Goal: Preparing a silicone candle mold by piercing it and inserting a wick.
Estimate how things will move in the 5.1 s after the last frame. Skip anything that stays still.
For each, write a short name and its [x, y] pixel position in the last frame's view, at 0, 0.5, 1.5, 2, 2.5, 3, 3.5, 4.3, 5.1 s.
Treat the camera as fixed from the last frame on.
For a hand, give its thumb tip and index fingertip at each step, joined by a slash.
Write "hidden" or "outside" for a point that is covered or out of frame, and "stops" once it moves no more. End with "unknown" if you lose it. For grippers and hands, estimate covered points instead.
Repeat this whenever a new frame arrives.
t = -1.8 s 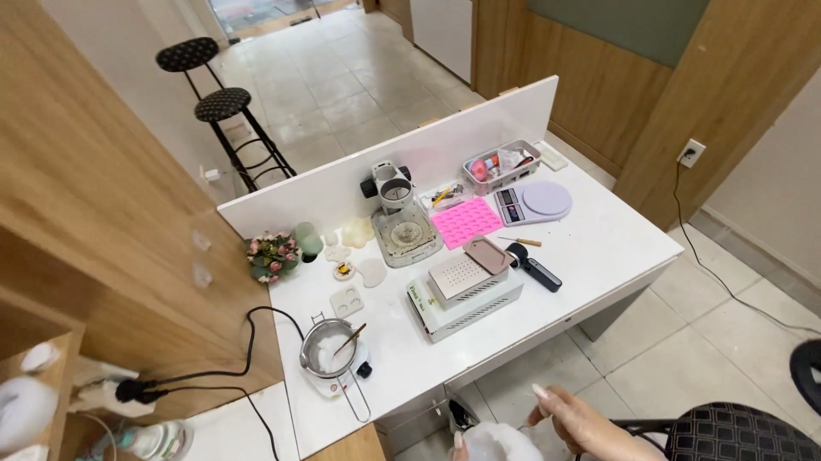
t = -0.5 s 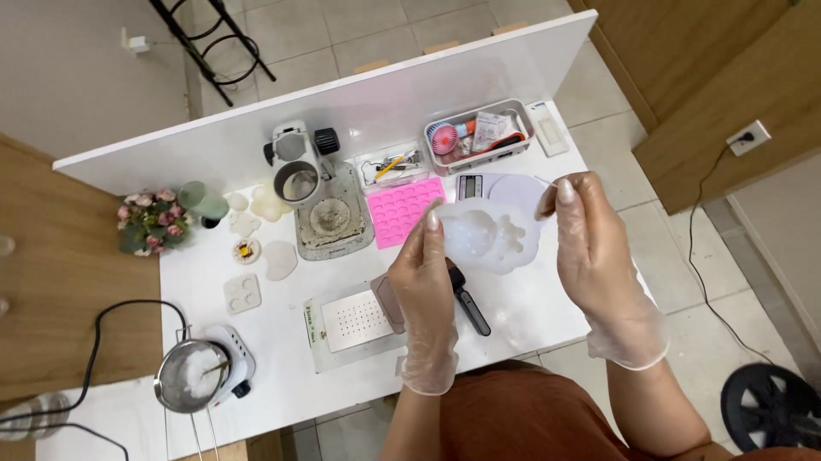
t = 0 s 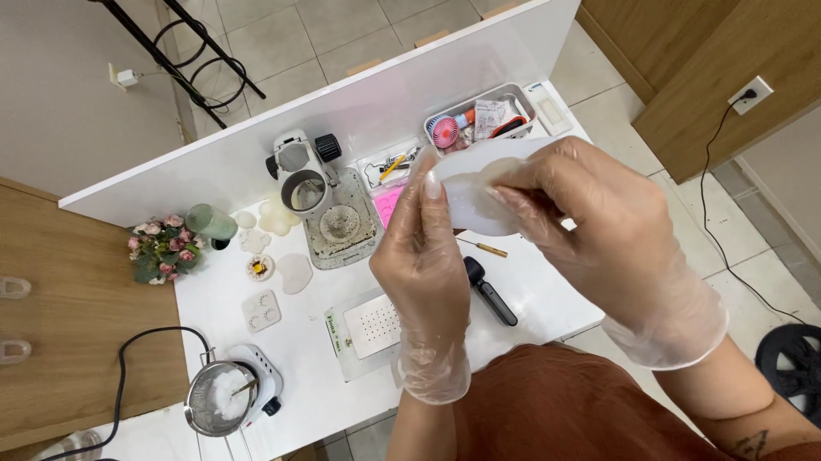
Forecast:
translucent white silicone mold: [485, 190] [501, 195] [497, 198] [498, 198] [502, 202] [495, 210] stops
left hand: [437, 190]/[431, 158] [455, 199]/[447, 167] [460, 200]/[452, 169] [468, 199]/[455, 171] [470, 199]/[453, 168] [452, 192]/[446, 163] [441, 192]/[464, 171] [428, 203]/[467, 167] [437, 203]/[474, 166]
right hand: [497, 197]/[510, 179] [513, 204]/[526, 189] [506, 213]/[522, 200] [499, 216]/[516, 200] [509, 216]/[514, 185] [502, 217]/[516, 195] [505, 228]/[510, 203] [500, 238]/[504, 203] [504, 236]/[509, 199]

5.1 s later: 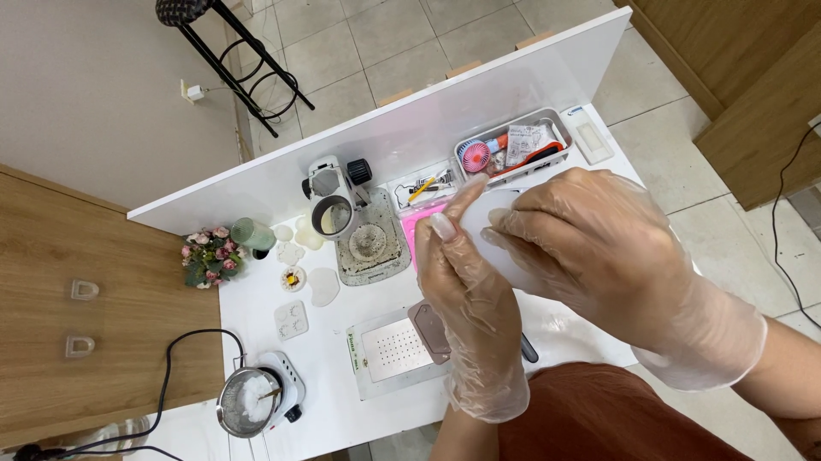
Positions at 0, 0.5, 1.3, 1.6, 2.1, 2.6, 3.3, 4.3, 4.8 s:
translucent white silicone mold: [498, 234] [492, 230] [501, 234] [504, 235] [538, 245] [508, 245] [459, 222] [468, 221] [468, 219]
left hand: [437, 222]/[480, 186] [445, 215]/[477, 170] [471, 242]/[465, 173] [484, 250]/[466, 176] [604, 322]/[494, 215] [573, 305]/[470, 200] [400, 229]/[441, 168] [425, 222]/[445, 168] [433, 224]/[444, 170]
right hand: [503, 257]/[509, 222] [490, 247]/[495, 222] [519, 244]/[524, 213] [528, 244]/[537, 213] [548, 276]/[573, 220] [529, 248]/[550, 221] [463, 228]/[469, 202] [478, 229]/[488, 202] [479, 230]/[486, 197]

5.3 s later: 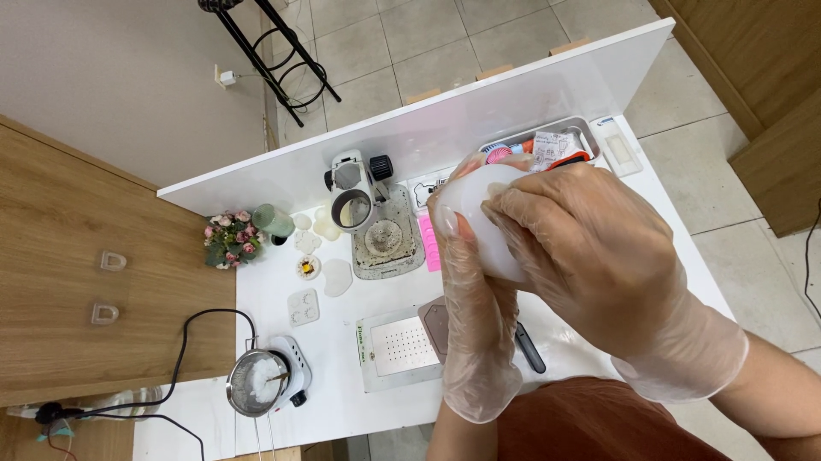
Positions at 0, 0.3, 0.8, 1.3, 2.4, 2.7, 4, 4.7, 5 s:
translucent white silicone mold: [485, 220] [484, 221] [492, 218] [506, 223] [500, 224] [490, 230] [487, 216] [500, 222] [501, 219]
left hand: [448, 218]/[466, 168] [439, 215]/[464, 166] [452, 218]/[460, 160] [506, 239]/[486, 170] [515, 256]/[458, 177] [491, 246]/[475, 195] [505, 235]/[469, 179] [489, 212]/[462, 155] [491, 210]/[463, 155]
right hand: [496, 228]/[499, 199] [497, 226]/[499, 200] [507, 225]/[514, 196] [530, 221]/[548, 199] [523, 235]/[543, 203] [524, 247]/[534, 216] [501, 242]/[520, 199] [514, 219]/[514, 185] [519, 225]/[511, 183]

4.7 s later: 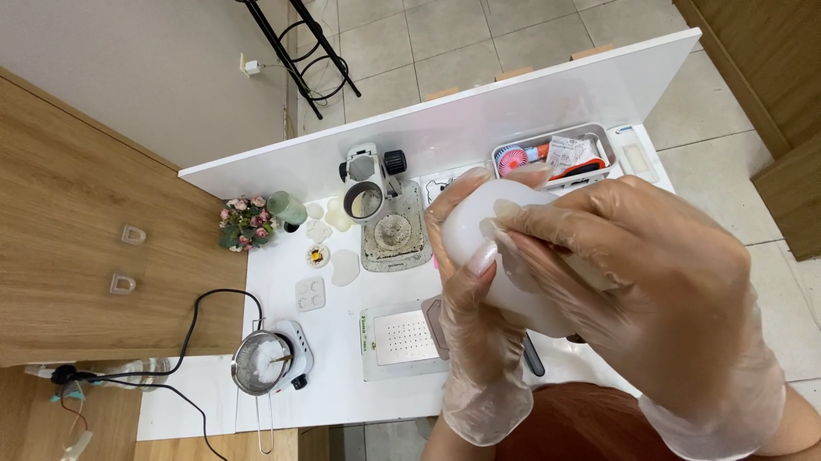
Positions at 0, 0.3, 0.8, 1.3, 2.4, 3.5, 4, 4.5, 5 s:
translucent white silicone mold: [505, 251] [507, 249] [505, 246] [504, 245] [508, 250] [528, 250] [532, 256] [520, 260] [512, 258]
left hand: [494, 243]/[473, 179] [495, 241]/[474, 179] [491, 242]/[468, 181] [500, 243]/[470, 178] [544, 246]/[475, 190] [581, 261]/[488, 188] [563, 270]/[492, 205] [548, 274]/[516, 211] [546, 282]/[507, 220]
right hand: [520, 251]/[522, 217] [524, 258]/[518, 215] [513, 243]/[518, 210] [529, 256]/[517, 221] [515, 279]/[527, 231] [559, 251]/[561, 228] [566, 253]/[559, 243] [552, 260]/[535, 246] [546, 271]/[539, 255]

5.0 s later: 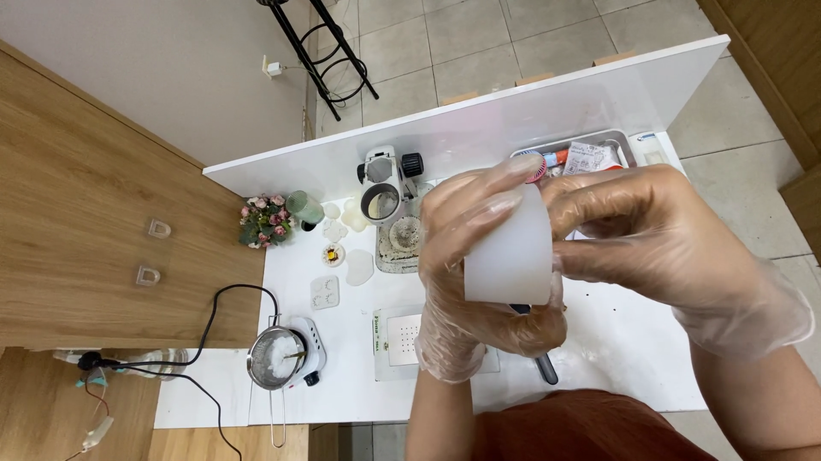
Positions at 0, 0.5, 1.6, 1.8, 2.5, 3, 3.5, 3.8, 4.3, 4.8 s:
translucent white silicone mold: [511, 250] [479, 222] [465, 222] [465, 222] [477, 234] [481, 236] [488, 236] [487, 236] [493, 239] [495, 238]
left hand: [545, 275]/[506, 210] [469, 229]/[446, 174] [443, 194]/[429, 158] [445, 196]/[427, 159] [463, 210]/[439, 173] [461, 212]/[436, 181] [467, 209]/[443, 178] [470, 211]/[444, 178] [482, 207]/[461, 178] [471, 209]/[464, 177]
right hand: [547, 265]/[540, 249] [497, 236]/[498, 214] [482, 222]/[477, 189] [477, 221]/[476, 188] [496, 233]/[487, 207] [492, 235]/[496, 200] [496, 228]/[498, 202] [503, 232]/[500, 203] [505, 231]/[505, 201] [510, 236]/[515, 206]

